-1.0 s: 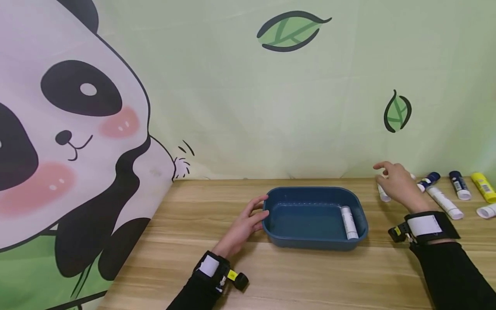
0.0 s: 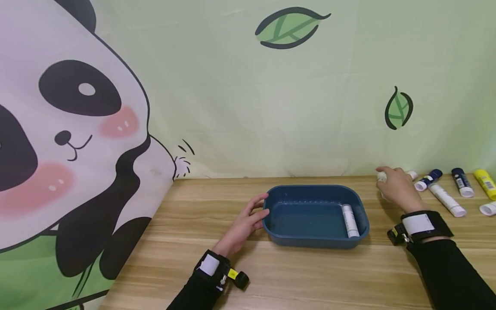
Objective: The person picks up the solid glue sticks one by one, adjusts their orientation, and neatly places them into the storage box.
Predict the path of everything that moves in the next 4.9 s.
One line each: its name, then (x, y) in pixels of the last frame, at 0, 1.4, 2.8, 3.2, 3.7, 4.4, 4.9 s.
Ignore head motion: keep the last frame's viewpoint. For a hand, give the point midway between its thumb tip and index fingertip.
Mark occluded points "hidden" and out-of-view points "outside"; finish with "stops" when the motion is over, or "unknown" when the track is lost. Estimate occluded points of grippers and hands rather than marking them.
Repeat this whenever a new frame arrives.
white glue stick: (383, 183) (382, 188) (384, 195) stops
right hand: (366, 174) (369, 181) (363, 186) stops

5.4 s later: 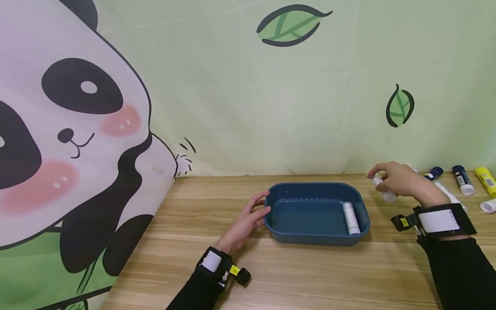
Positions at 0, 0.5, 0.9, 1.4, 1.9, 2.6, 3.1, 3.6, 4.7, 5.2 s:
white glue stick: (384, 189) (382, 187) (381, 186) (380, 185) (376, 186) (366, 189) (359, 193) (356, 196) (352, 199) (351, 200)
right hand: (361, 180) (358, 180) (357, 179) (356, 178) (352, 179) (342, 182) (337, 186) (333, 188) (329, 191) (329, 192)

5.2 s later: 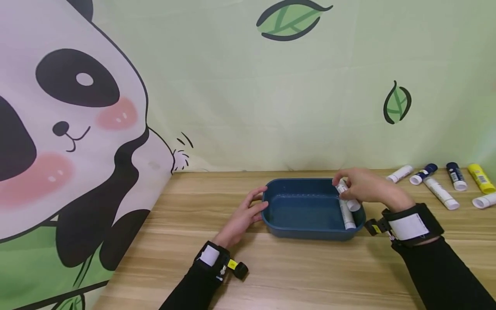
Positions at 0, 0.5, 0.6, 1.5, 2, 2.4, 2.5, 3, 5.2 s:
white glue stick: (348, 195) (347, 197) (347, 197) (341, 201) (340, 206) (340, 210) (339, 211) (339, 212) hidden
right hand: (326, 188) (326, 191) (326, 191) (322, 195) (320, 199) (320, 202) (320, 203) (320, 207) unknown

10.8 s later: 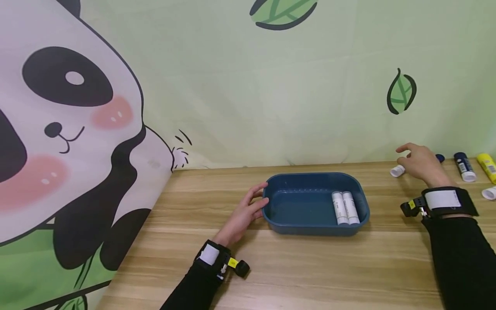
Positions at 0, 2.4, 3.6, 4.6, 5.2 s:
white glue stick: (401, 169) hidden (400, 171) (391, 167) (389, 166)

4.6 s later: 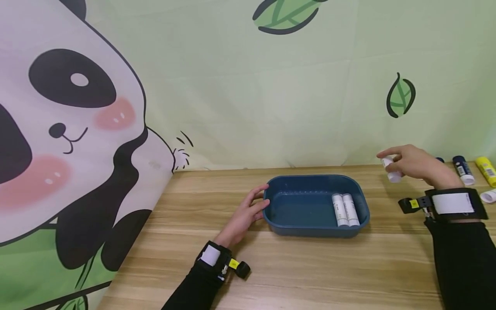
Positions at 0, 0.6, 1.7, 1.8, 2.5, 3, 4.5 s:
white glue stick: (391, 169) (389, 169) (385, 165) (385, 166) (379, 167) (375, 168) (361, 170)
right hand: (370, 163) (367, 162) (364, 161) (363, 160) (358, 162) (353, 164) (341, 168)

